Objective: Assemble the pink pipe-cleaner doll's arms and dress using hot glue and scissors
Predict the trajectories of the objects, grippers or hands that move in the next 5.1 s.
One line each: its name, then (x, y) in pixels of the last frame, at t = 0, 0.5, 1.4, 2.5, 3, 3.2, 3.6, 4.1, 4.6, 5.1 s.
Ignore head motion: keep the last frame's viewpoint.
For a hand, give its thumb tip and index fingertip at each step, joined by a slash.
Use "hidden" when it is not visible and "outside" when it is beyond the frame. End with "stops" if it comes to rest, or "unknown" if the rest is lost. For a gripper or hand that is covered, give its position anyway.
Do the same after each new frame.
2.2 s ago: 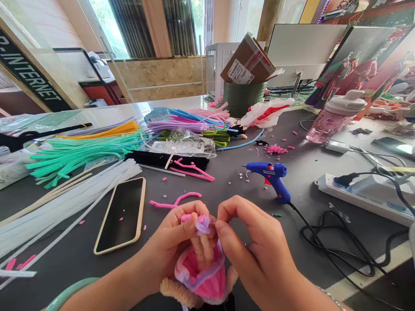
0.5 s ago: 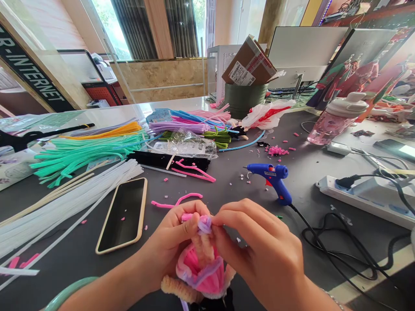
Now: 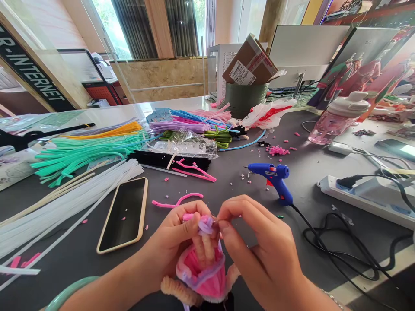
pipe-cleaner doll in pink dress: (205, 276) (204, 275) (203, 273) (202, 271) (196, 255) (197, 253) (199, 242) (207, 248) (216, 265) (217, 274)
left hand: (205, 217)/(206, 228) (203, 213)/(205, 226) (203, 213)/(204, 224) (206, 213)/(205, 224) (199, 206)/(197, 214) (197, 204)/(194, 215) (198, 195)/(194, 212) (200, 201)/(200, 218) (209, 208)/(203, 232) (216, 214)/(204, 240)
right hand: (228, 221)/(220, 234) (224, 218)/(213, 223) (221, 218)/(217, 228) (324, 210)/(315, 225) unknown

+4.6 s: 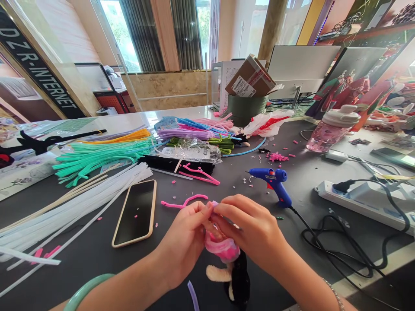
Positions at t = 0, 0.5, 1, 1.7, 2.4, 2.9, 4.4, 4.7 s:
pipe-cleaner doll in pink dress: (224, 248) (225, 253) (225, 256) (225, 250) (227, 242) (223, 240) (218, 209) (217, 208)
left hand: (217, 202)/(212, 221) (223, 205)/(213, 227) (222, 204)/(217, 225) (219, 205)/(207, 220) (220, 201)/(221, 220) (218, 203)/(218, 212) (220, 199)/(221, 196) (214, 197)/(216, 200)
right hand: (218, 214)/(213, 218) (223, 217)/(215, 226) (225, 210)/(217, 222) (221, 214)/(216, 215) (226, 208)/(223, 212) (219, 218)/(219, 220) (221, 221)/(211, 216) (211, 244)/(206, 229)

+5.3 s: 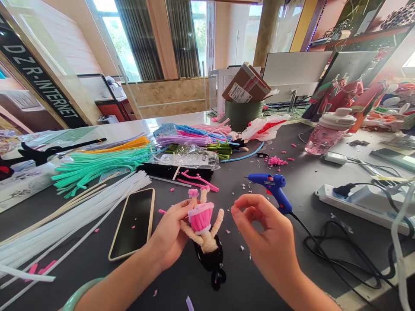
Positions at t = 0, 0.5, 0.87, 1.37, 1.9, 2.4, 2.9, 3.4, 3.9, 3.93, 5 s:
pipe-cleaner doll in pink dress: (202, 219) (196, 204) (196, 200) (208, 195) (228, 199) (226, 206) (220, 203) (214, 198) (212, 210) (212, 210) (217, 229)
left hand: (198, 203)/(204, 203) (191, 201)/(198, 196) (186, 196)/(193, 191) (197, 200)/(193, 192) (206, 232)/(213, 216) (205, 247)/(210, 233) (192, 241)/(206, 235) (197, 232)/(203, 227) (198, 237)/(198, 222) (198, 238)/(200, 222) (206, 242)/(213, 238)
right hand: (237, 211)/(236, 213) (204, 254)/(208, 213) (217, 228)/(218, 208) (241, 202)/(246, 189) (261, 182)/(264, 173) (257, 183)/(258, 177) (253, 186)/(253, 181) (250, 186)/(247, 182) (240, 204)/(242, 188) (236, 209)/(238, 191) (218, 229)/(210, 232)

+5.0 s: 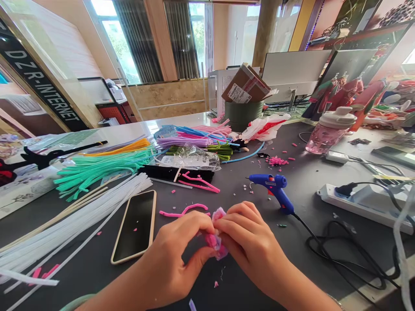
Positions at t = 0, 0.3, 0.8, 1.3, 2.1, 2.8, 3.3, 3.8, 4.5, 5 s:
pipe-cleaner doll in pink dress: (219, 232) (218, 230) (220, 228) (215, 223) (201, 235) (194, 210) (193, 214) (194, 215) (202, 206) (202, 209)
left hand: (208, 244)/(215, 240) (202, 236)/(216, 233) (206, 239)/(219, 231) (190, 215)/(202, 200) (192, 229)/(192, 199) (182, 200)/(179, 183) (182, 200)/(178, 175) (185, 198)/(181, 190) (197, 227)/(206, 194) (212, 220)/(209, 197)
right hand: (220, 231)/(212, 234) (222, 231)/(211, 233) (223, 231)/(213, 233) (236, 225)/(220, 236) (223, 250)/(209, 271) (222, 248)/(204, 230) (211, 244)/(208, 234) (210, 242)/(211, 234) (212, 233)/(218, 229) (211, 241)/(215, 233)

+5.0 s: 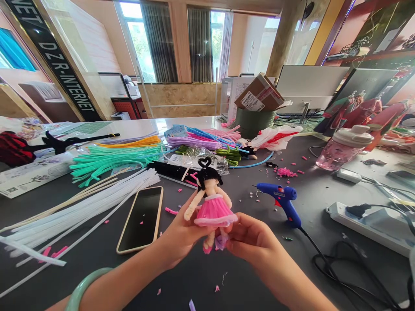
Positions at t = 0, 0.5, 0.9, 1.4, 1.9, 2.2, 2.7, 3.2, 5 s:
pipe-cleaner doll in pink dress: (214, 210) (210, 205) (204, 201) (207, 203) (209, 211) (206, 209) (202, 208) (205, 212) (208, 210)
left hand: (225, 222)/(221, 199) (224, 214)/(220, 197) (219, 207)/(211, 189) (216, 210)/(209, 198) (222, 216)/(216, 209) (222, 212)/(215, 206) (220, 212)/(207, 202) (221, 217)/(208, 212) (223, 226)/(203, 195)
right hand: (221, 243)/(225, 235) (235, 242)/(240, 240) (226, 247)/(221, 235) (223, 239)/(217, 237) (221, 235)/(224, 249) (222, 234)/(225, 237) (219, 243)/(224, 234) (225, 237)/(225, 239) (226, 238)/(223, 235)

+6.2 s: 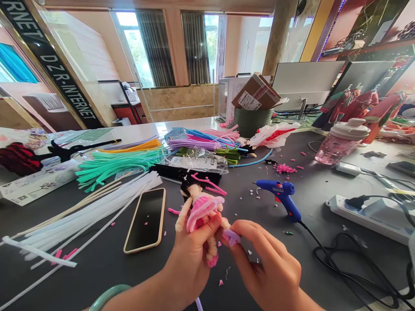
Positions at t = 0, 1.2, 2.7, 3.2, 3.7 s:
pipe-cleaner doll in pink dress: (204, 210) (210, 212) (202, 226) (204, 221) (209, 221)
right hand: (236, 235)/(229, 237) (227, 230)/(222, 220) (222, 230)/(226, 231) (226, 234)/(231, 235) (234, 233)/(231, 239)

